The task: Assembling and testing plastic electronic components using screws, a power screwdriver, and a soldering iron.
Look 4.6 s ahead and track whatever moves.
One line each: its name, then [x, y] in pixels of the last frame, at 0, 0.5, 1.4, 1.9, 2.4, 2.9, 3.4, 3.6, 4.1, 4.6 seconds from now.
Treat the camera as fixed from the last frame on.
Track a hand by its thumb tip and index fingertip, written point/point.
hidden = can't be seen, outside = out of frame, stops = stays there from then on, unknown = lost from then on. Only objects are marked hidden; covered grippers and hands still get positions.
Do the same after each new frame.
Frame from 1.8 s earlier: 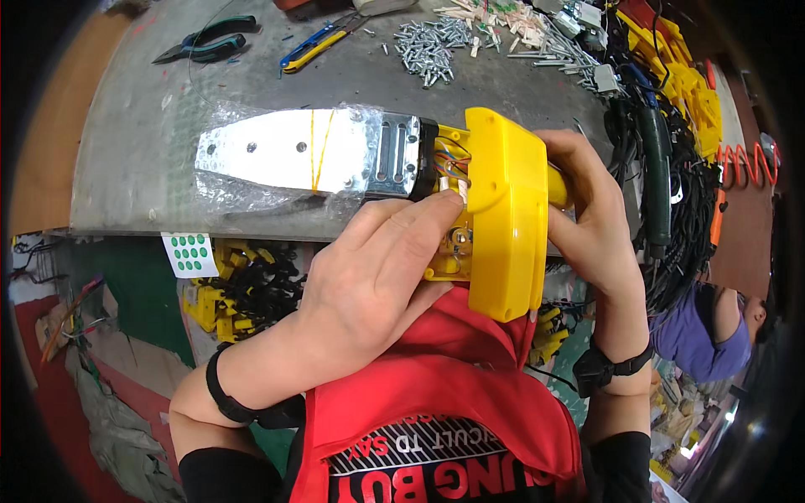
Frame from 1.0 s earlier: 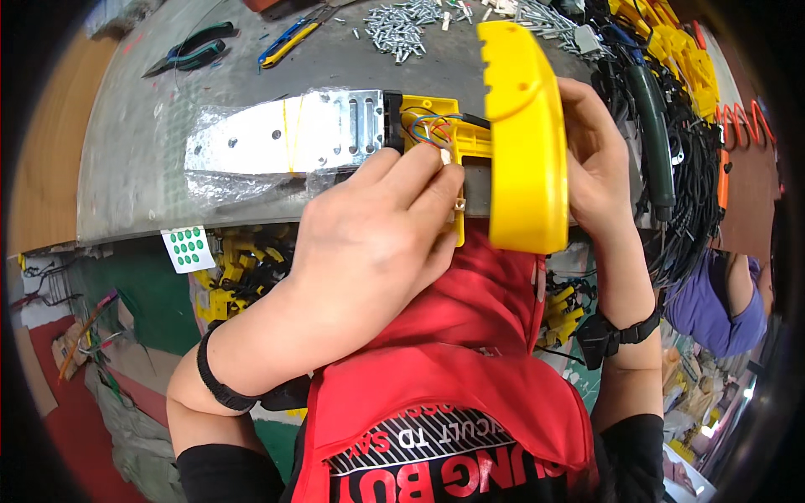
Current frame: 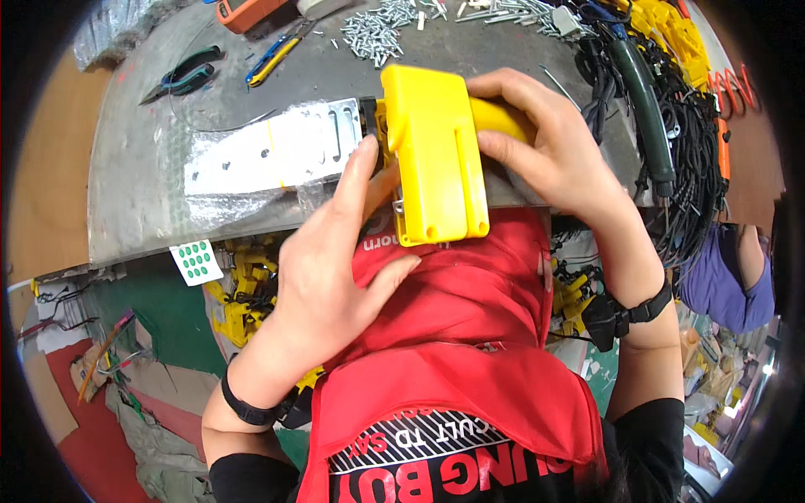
yellow plastic housing cover with handle: [438, 138] [427, 136] [434, 142] [417, 130] stops
small bunch of short silver screws: hidden hidden hidden [370, 39] [415, 25] [420, 22] [432, 74] [423, 111] [435, 79] [537, 112]
left hand: [409, 261]/[366, 141] [404, 287]/[352, 165] [426, 257]/[459, 166] [440, 251]/[449, 195] [440, 243]/[458, 192] [441, 244]/[471, 186] [440, 237]/[472, 180] [438, 230]/[474, 180] [439, 232]/[474, 182] [431, 223]/[461, 182]
right hand: [481, 136]/[472, 93] [472, 139]/[466, 98] [473, 146]/[463, 114] [402, 59]/[375, 42] [421, 24]/[421, 24] [423, 22]/[426, 24] [416, 50]/[421, 56] [409, 107]/[412, 113] [427, 94]/[424, 92] [535, 127]/[528, 118]

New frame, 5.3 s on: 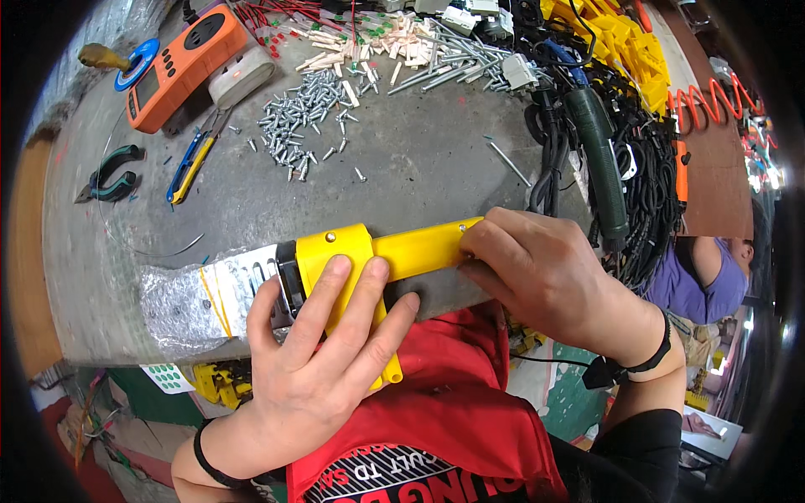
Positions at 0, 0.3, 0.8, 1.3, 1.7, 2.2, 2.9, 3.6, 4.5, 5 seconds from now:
small bunch of short silver screws: [468, 257] [486, 224] [371, 172] [398, 370] hidden hidden hidden hidden hidden hidden
long silver screw: hidden hidden hidden hidden hidden hidden hidden [420, 125] [430, 209] [435, 256]
long silver screw: hidden hidden hidden hidden hidden hidden hidden [430, 127] [338, 214] [413, 197]
left hand: [373, 351]/[398, 308] [381, 361]/[390, 307] [382, 357]/[398, 305] [384, 350]/[403, 288] [333, 347]/[383, 274] [337, 394]/[375, 292] [374, 386]/[393, 303] [388, 274]/[389, 234] [329, 225]/[339, 208] [374, 216]/[410, 181]
right hand: [476, 269]/[483, 253] [480, 234]/[477, 216] [378, 175]/[370, 162] [416, 379]/[410, 362] [355, 405]/[358, 397] [424, 271]/[423, 246] [469, 96]/[469, 89] [442, 135]/[437, 110] [394, 322]/[398, 303] [442, 262]/[440, 237]

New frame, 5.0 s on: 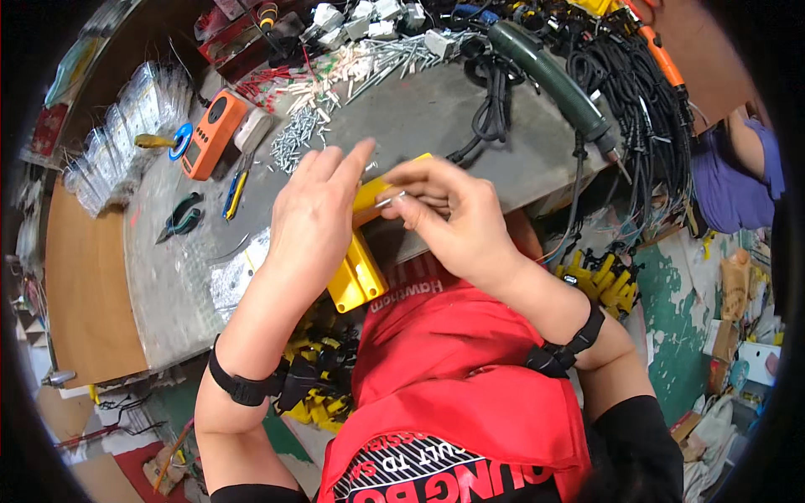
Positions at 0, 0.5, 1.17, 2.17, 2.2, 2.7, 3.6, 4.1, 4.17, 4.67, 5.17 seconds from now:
dark green electric screwdriver: [551, 82] [551, 82] [551, 82] [544, 55] [544, 54] [609, 17] [379, 26] [399, 63] [387, 71] [389, 89] [401, 56]
long silver screw: [391, 199] [365, 213] hidden hidden hidden hidden hidden hidden hidden hidden hidden
left hand: [347, 187]/[364, 155] [337, 187]/[374, 150] [347, 203]/[343, 197] [383, 222]/[390, 173] [391, 228]/[399, 174] [407, 212]/[398, 179] [425, 220]/[411, 182] [413, 211]/[395, 182] [413, 209]/[396, 182] [407, 206]/[406, 190] [388, 283]/[376, 209]
right hand: [397, 201]/[393, 184] [394, 203]/[406, 201] [365, 225]/[375, 225] [570, 108]/[558, 67] [571, 109]/[559, 66] [633, 28]/outside [397, 54]/[383, 34] [457, 49]/[391, 33] [438, 63]/[386, 36] [425, 154]/[390, 77] outside

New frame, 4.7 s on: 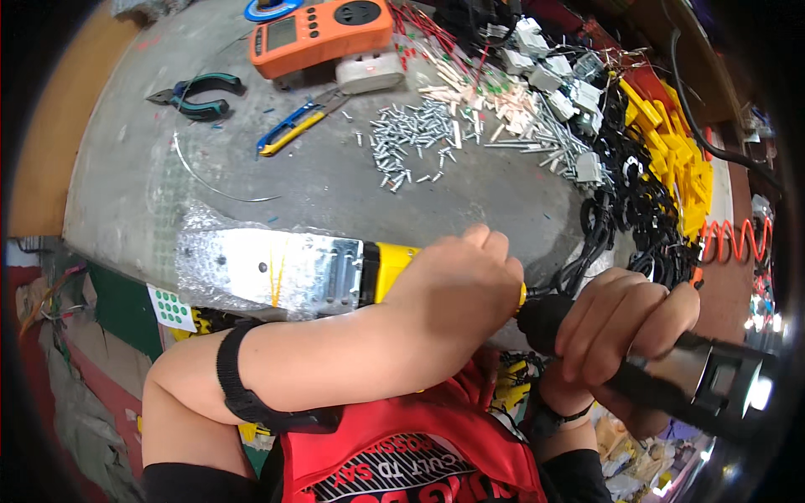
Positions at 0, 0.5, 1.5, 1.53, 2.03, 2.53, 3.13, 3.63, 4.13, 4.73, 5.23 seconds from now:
yellow plastic housing cover with handle: [398, 274] [398, 274] [398, 274] [398, 274] [398, 274] [398, 274] [398, 274] [400, 298] [410, 306] stops
welder body with bubble-wrapped metal heating plate: [312, 273] [312, 273] [312, 273] [312, 273] [312, 273] [312, 273] [312, 273] [326, 294] [340, 309] [339, 309] [331, 313]
dark green electric screwdriver: [648, 365] [650, 278] [441, 501] [440, 496] [588, 456] [574, 463] [642, 282] [583, 257] [576, 260] [581, 264] [575, 267]
left hand: [475, 297]/[486, 285] [405, 345]/[461, 295] [421, 328]/[467, 285] [418, 325]/[461, 282] [420, 361]/[461, 297] [449, 330]/[465, 303] [412, 399]/[444, 335] [367, 327]/[366, 250] [377, 333]/[366, 253] [374, 337]/[365, 253] [368, 333]/[367, 254]
right hand: [630, 440]/[652, 349] [720, 271]/[675, 150] outside/[365, 427] outside/[377, 421] outside/[638, 456] outside/[561, 462] [720, 289]/[699, 238] [654, 252]/[629, 216] [649, 248]/[625, 225] [646, 246]/[623, 223] [642, 244]/[620, 221]

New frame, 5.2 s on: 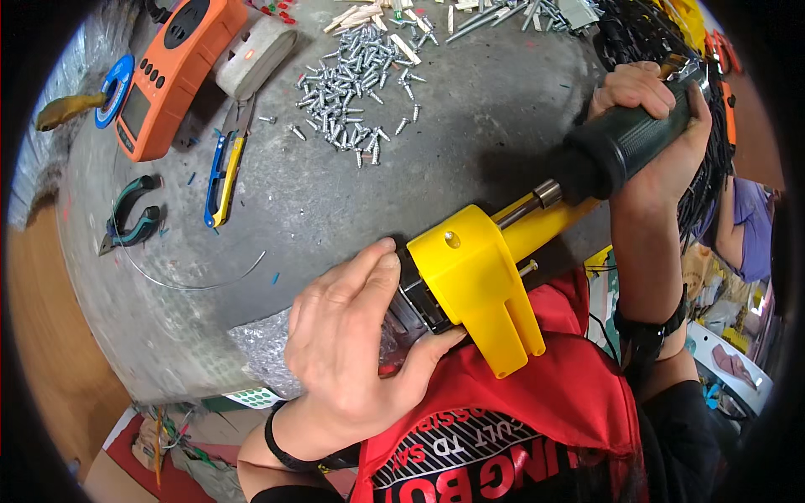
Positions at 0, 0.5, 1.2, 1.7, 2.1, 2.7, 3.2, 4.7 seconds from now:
yellow plastic housing cover with handle: [473, 274] [475, 276] [466, 277] [470, 276] [472, 279] [481, 281] [472, 296] [485, 311]
welder body with bubble-wrapped metal heating plate: [392, 324] [393, 318] [366, 316] [386, 312] [390, 306] [402, 305] [329, 341] [367, 330]
dark green electric screwdriver: [629, 141] [626, 135] [650, 178] [644, 183] [643, 183] [656, 182] hidden [680, 63]
left hand: [440, 328]/[390, 260] [452, 322]/[390, 259] [429, 327]/[373, 247] [424, 323]/[385, 242] [425, 323]/[390, 240] [436, 324]/[398, 236] [478, 243]/[413, 178] [272, 360]/[257, 346]
right hand: [694, 95]/[657, 69] [693, 92]/[657, 66] [719, 153]/[689, 120] [717, 165]/[690, 140] [717, 166]/[690, 138] [731, 171]/[702, 139] unknown

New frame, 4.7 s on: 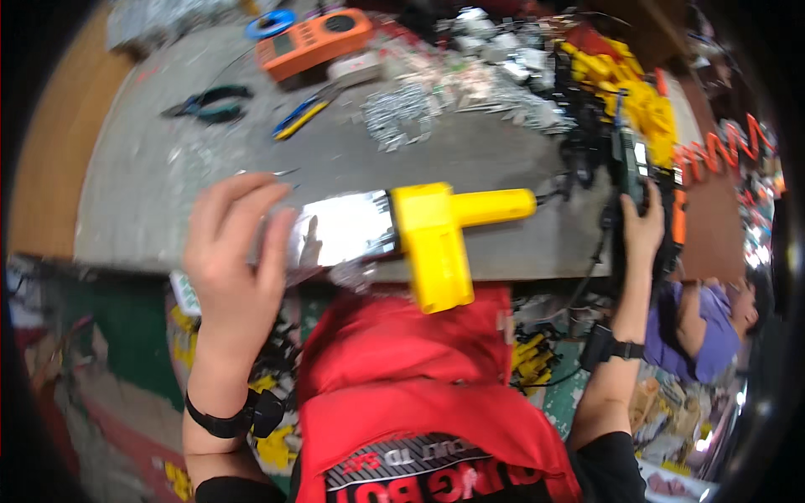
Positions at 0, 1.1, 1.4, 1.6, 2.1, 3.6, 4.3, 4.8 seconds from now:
yellow plastic housing cover with handle: [430, 229] [430, 229] [430, 229] [430, 229] [430, 229] [174, 457] [251, 449] [257, 442]
welder body with bubble-wrapped metal heating plate: [346, 229] [346, 229] [346, 229] [346, 229] [346, 229] [195, 439] [233, 444] [241, 451]
dark green electric screwdriver: [633, 170] [609, 190] [609, 190] [609, 190] [609, 190] hidden hidden hidden
small round green sticker: hidden [211, 295] [219, 290] [279, 263] [453, 246] hidden hidden hidden
left hand: [276, 211]/[275, 194] [216, 299]/[212, 291] [218, 303]/[213, 294] [212, 304]/[210, 295] [196, 294]/[190, 275] unknown
right hand: [626, 198]/[645, 177] [218, 297]/[221, 286] [222, 287]/[227, 276] [293, 264]/[297, 256] [459, 255]/[464, 250] [610, 191]/[612, 170] [598, 191]/[595, 167] [594, 215]/[589, 195]

